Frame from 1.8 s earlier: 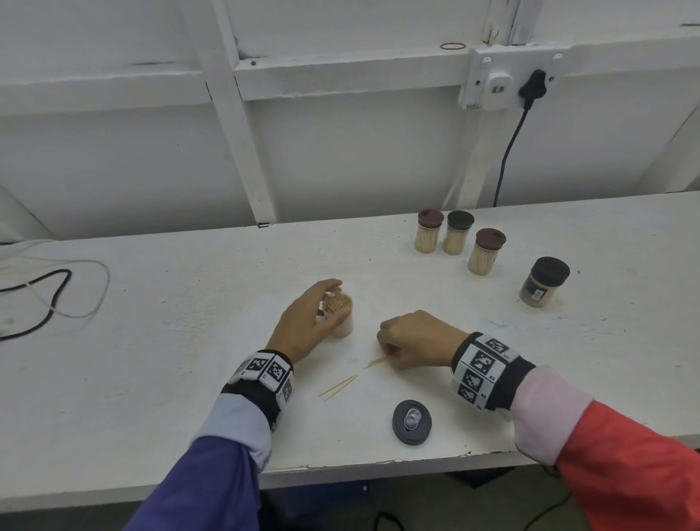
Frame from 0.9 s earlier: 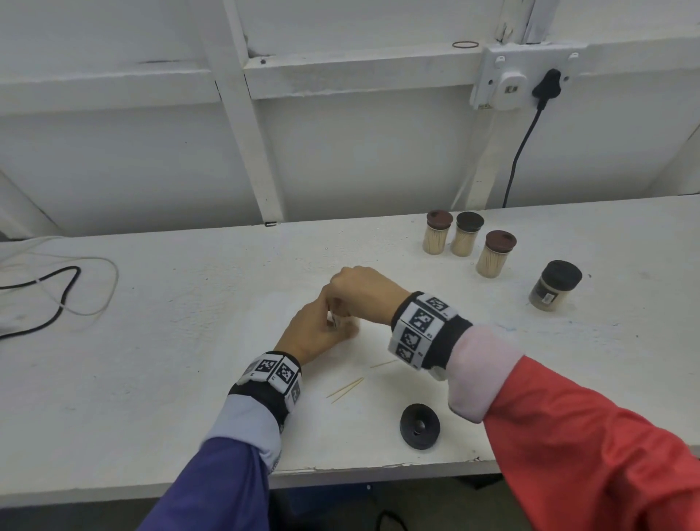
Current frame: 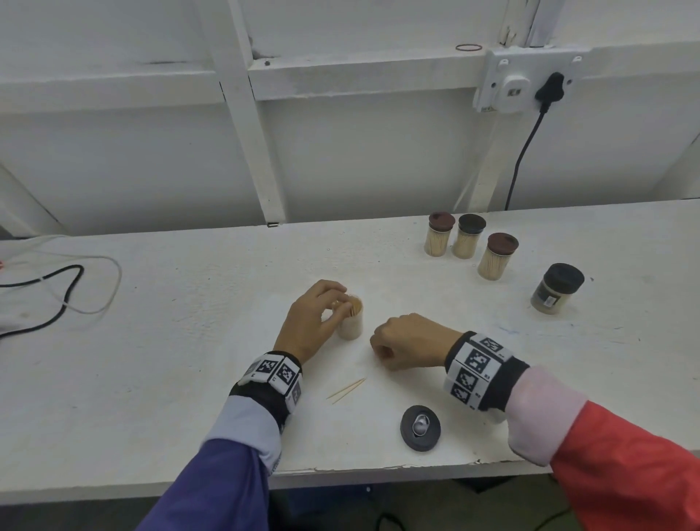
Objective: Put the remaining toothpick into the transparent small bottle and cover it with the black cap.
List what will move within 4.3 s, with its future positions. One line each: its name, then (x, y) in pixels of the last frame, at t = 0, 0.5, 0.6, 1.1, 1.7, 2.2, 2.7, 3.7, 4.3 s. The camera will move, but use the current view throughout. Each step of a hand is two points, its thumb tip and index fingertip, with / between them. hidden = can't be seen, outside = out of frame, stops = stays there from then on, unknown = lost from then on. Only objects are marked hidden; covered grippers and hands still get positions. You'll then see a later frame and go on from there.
pair of toothpicks: (347, 390) (347, 390) (347, 390) (347, 390) (343, 395) (349, 389) (341, 328) hidden hidden
wooden toothpick: (364, 313) (353, 281) (351, 289) hidden hidden hidden hidden hidden hidden
left hand: (348, 304)/(350, 305) (346, 300)/(344, 301) (343, 299)/(343, 299) (337, 299)/(342, 300) (336, 298)/(344, 299) (336, 297)/(345, 294) (332, 296)/(342, 290) (344, 299)/(349, 299) (345, 302)/(346, 305)
right hand: (388, 357)/(387, 357) (355, 287)/(355, 274) (354, 291)/(355, 282) (350, 308)/(344, 302) (358, 378)/(357, 382) (366, 375)/(364, 376) (359, 321)/(357, 322) (431, 343)/(420, 312) (459, 351)/(439, 334)

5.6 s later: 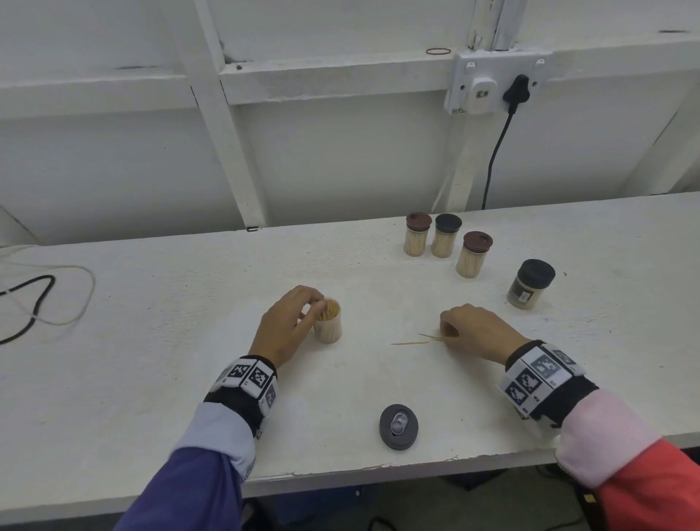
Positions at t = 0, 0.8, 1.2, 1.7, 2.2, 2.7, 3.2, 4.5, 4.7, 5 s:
wooden toothpick: (432, 336) (435, 337) (366, 283) hidden hidden hidden hidden hidden hidden hidden
wooden toothpick: hidden hidden hidden hidden (456, 346) (453, 354) hidden hidden hidden (324, 299)
left hand: (320, 302)/(324, 306) (318, 301)/(323, 307) (311, 294)/(321, 291) (323, 299)/(328, 286) (328, 307)/(333, 302) (323, 305)/(329, 303) (321, 302)/(327, 301) (319, 300)/(325, 298) (320, 303)/(325, 305) (321, 303)/(325, 296)
right hand: (449, 335)/(447, 338) (451, 334)/(450, 337) (368, 291)/(366, 290) (321, 311)/(323, 296) (464, 357)/(463, 344) (462, 354)/(464, 350) (454, 353)/(462, 349) (382, 332)/(378, 324) (403, 344)/(399, 345) (378, 322)/(374, 321)

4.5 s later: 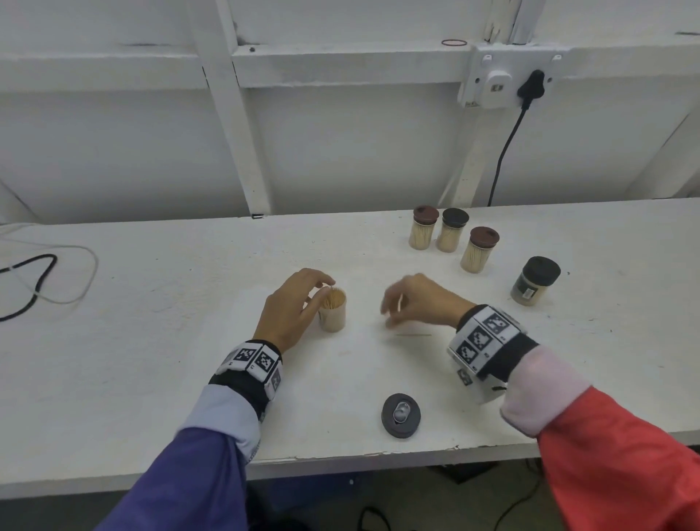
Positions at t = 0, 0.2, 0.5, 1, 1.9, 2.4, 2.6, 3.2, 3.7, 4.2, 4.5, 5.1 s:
black cap: (401, 415) (401, 415) (401, 415) (401, 415) (401, 415) (401, 415) (401, 415) (401, 415) (401, 415) (400, 410) (352, 298) (326, 295)
left hand: (325, 288)/(332, 287) (327, 291)/(331, 293) (327, 292)/(332, 284) (329, 294)/(331, 288) (329, 296)/(330, 296) (333, 300)/(332, 301) (327, 292)/(333, 290) (342, 319)/(331, 280) (341, 321)/(330, 282) (342, 326)/(333, 297) (342, 327)/(331, 302) (339, 324)/(327, 304)
right hand: (387, 322)/(383, 314) (407, 335)/(403, 336) (383, 312)/(379, 312) (335, 283)/(332, 285) (497, 365)/(488, 361) (447, 340)/(447, 339) (394, 289)/(386, 281) (330, 298)/(334, 302) (333, 292)/(339, 288) (394, 429)/(394, 388) (357, 312)/(345, 286) (339, 302)/(310, 291)

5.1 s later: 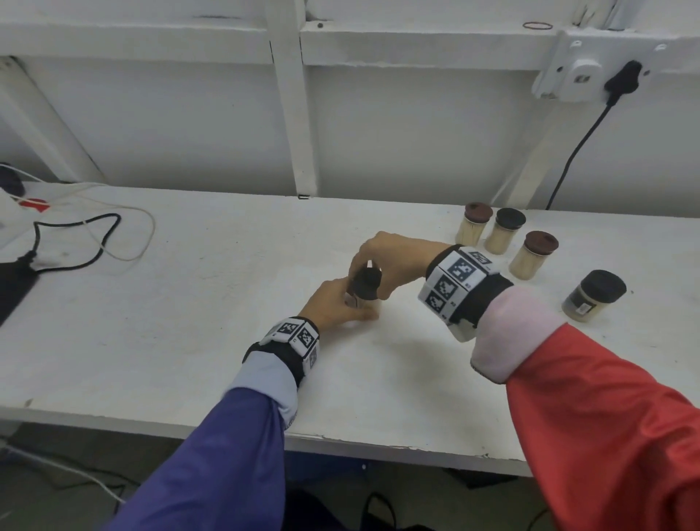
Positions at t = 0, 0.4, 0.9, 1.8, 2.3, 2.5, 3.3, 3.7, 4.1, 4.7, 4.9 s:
clear toothpick bottle: (360, 300) (361, 301) (358, 300) (356, 300) (357, 302) (390, 295) (465, 283) stops
black cap: (366, 282) (368, 283) (361, 282) (358, 285) (364, 288) (395, 275) (477, 258) stops
brown-lidded toothpick bottle: (472, 224) (472, 224) (472, 224) (472, 224) (472, 224) (472, 224) (472, 224) (476, 229) (400, 209) (331, 215) (331, 216)
brown-lidded toothpick bottle: (533, 255) (533, 255) (533, 255) (533, 255) (533, 255) (533, 255) (533, 255) (525, 256) (472, 194) (377, 217) (377, 220)
left hand: (375, 313)/(365, 292) (379, 313)/(369, 295) (381, 317)/(362, 302) (377, 321)/(365, 296) (376, 320)/(370, 295) (375, 325)/(367, 290) (436, 236)/(439, 214) (480, 222)/(482, 213) (405, 207)/(406, 195) (330, 218)/(339, 203) (331, 218)/(341, 201)
right hand: (379, 292)/(352, 277) (346, 283)/(389, 278) (350, 281)/(379, 279) (355, 298)/(353, 287) (364, 304)/(356, 284) (390, 288)/(383, 263) (519, 235)/(540, 211) (519, 262)/(529, 249) (468, 198)/(472, 183) (383, 228)/(374, 216) (379, 231)/(371, 213)

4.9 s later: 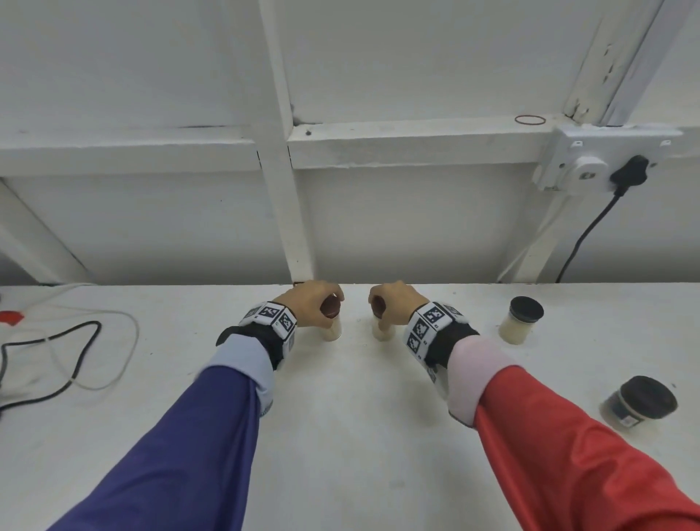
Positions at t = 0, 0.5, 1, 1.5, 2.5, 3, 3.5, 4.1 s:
clear toothpick bottle: (487, 391) (487, 391) (487, 391) hidden hidden hidden (487, 390) (442, 330)
black cap: (500, 372) (500, 372) (500, 372) (500, 372) (500, 372) (500, 372) (497, 374) (453, 315)
brown-lidded toothpick bottle: (330, 317) (334, 330) (331, 320) (312, 320) (303, 317) stops
brown-lidded toothpick bottle: (382, 319) (385, 317) (385, 317) (385, 317) (344, 320) stops
slim black-lidded toothpick bottle: (521, 320) (521, 320) (430, 320) (421, 326) (418, 322) (381, 322) (387, 317) (387, 317)
wide black-lidded labelled jar: (638, 404) (638, 404) (638, 404) (638, 404) (638, 404) (638, 404) (579, 369) (514, 330)
left hand: (331, 320)/(340, 297) (377, 320)/(386, 285) (335, 315)/(341, 300) (315, 314)/(321, 299) (347, 323)/(354, 286) (348, 322)/(357, 287) (482, 392)/(506, 349) (442, 328)/(461, 309)
right hand: (385, 329)/(373, 306) (486, 307)/(493, 285) (436, 322)/(428, 306) (405, 332)/(398, 282) (423, 316)/(414, 310) (376, 329)/(386, 292) (546, 333)/(552, 320) (510, 337)/(511, 318)

